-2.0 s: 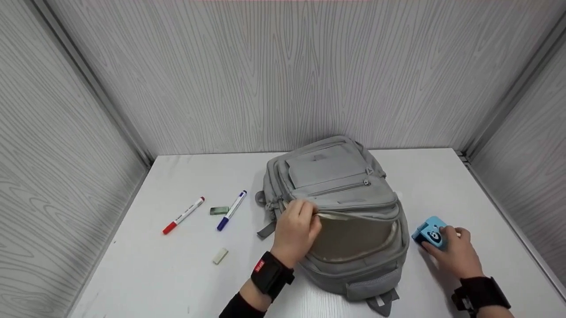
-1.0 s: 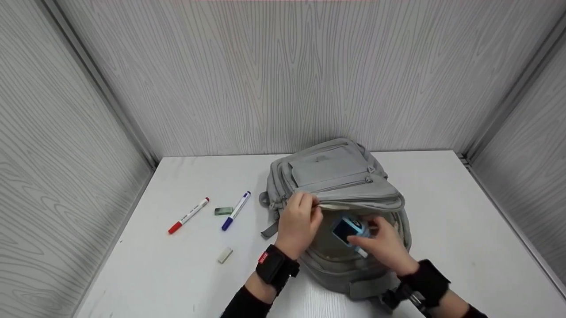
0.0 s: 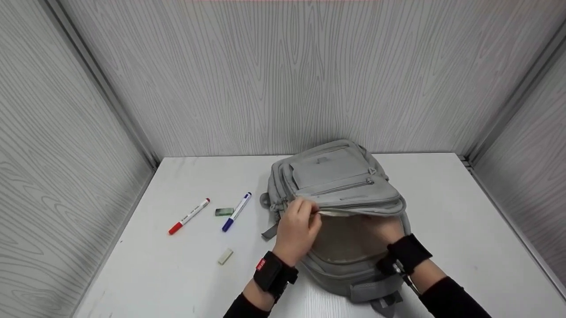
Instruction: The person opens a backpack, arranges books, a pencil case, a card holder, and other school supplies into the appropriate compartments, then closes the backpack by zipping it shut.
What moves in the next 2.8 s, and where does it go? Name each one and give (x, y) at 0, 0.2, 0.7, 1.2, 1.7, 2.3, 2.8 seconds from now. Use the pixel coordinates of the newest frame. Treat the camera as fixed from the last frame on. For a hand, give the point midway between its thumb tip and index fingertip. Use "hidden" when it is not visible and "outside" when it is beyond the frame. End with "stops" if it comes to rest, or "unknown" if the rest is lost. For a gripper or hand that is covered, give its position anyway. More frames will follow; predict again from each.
left hand: (314, 208) (314, 213) (319, 247) (319, 257) (309, 243) (275, 192) unknown
right hand: (357, 202) (360, 218) (359, 245) (360, 258) (360, 258) (364, 259) unknown

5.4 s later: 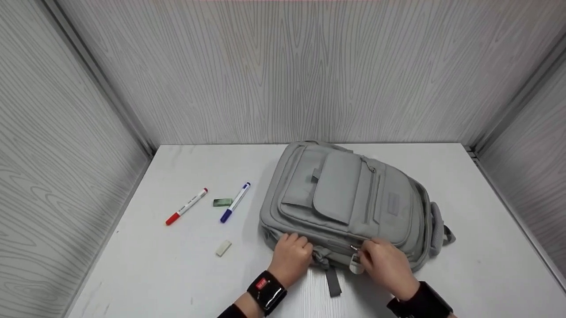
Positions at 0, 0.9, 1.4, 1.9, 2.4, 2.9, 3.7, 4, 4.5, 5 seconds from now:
gray backpack: (347, 208) (339, 206) (338, 205) (338, 206) (335, 207) (328, 209) (322, 210) stops
left hand: (303, 245) (275, 221) (335, 244) (345, 251) (325, 247) (291, 239) (293, 237) (345, 250) (351, 252) (347, 255)
right hand: (359, 251) (360, 267) (350, 264) (353, 261) (376, 261) (391, 249) (382, 252) (377, 253) (367, 260) (375, 245)

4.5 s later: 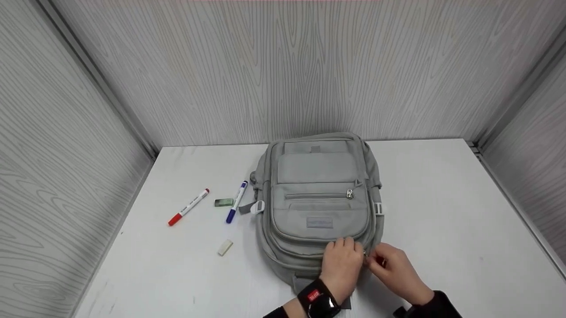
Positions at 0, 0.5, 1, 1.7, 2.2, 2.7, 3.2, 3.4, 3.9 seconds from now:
left hand: (351, 250) (348, 253) (344, 257) (342, 259) (342, 258) (327, 261) (302, 251) (292, 239) unknown
right hand: (367, 257) (375, 243) (379, 201) (373, 176) (374, 178) (377, 179) (382, 194) (388, 208) unknown

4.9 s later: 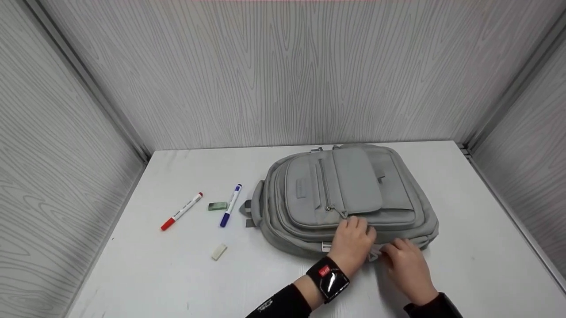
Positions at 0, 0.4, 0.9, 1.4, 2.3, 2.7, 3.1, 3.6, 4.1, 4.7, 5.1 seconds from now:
gray backpack: (347, 201) (346, 202) (346, 202) (345, 201) (348, 204) (350, 206) (352, 205) (351, 205) (351, 205) (352, 206) (354, 214)
left hand: (363, 230) (354, 232) (350, 241) (336, 233) (302, 234) (290, 236) (292, 237) (298, 240) (308, 239) (297, 234) (287, 225)
right hand: (379, 248) (380, 248) (379, 248) (379, 249) (391, 244) (405, 236) (412, 226) (342, 241) (323, 234) (327, 236) (343, 245)

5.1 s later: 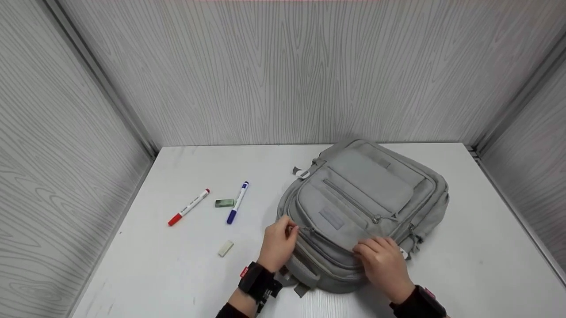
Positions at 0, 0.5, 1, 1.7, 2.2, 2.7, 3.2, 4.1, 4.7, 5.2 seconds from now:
left hand: (294, 223) (292, 221) (301, 230) (332, 248) (336, 246) (332, 243) (308, 208) (291, 197) (222, 250) (221, 252)
right hand: (350, 245) (385, 247) (402, 235) (412, 215) (362, 231) (353, 234) (354, 234) (359, 236) (392, 229) (398, 226)

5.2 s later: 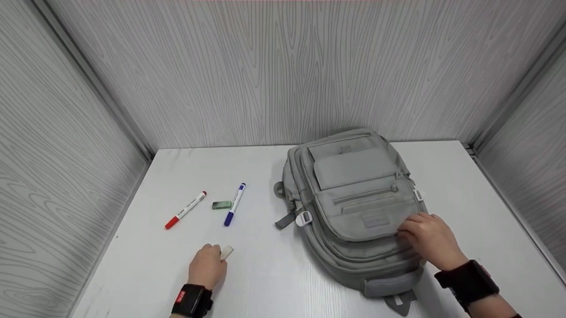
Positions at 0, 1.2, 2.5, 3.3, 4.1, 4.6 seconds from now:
blue-capped marker: (234, 204) (234, 204) (235, 203) (255, 216) (353, 221) hidden
right hand: (395, 226) (399, 184) (396, 195) stops

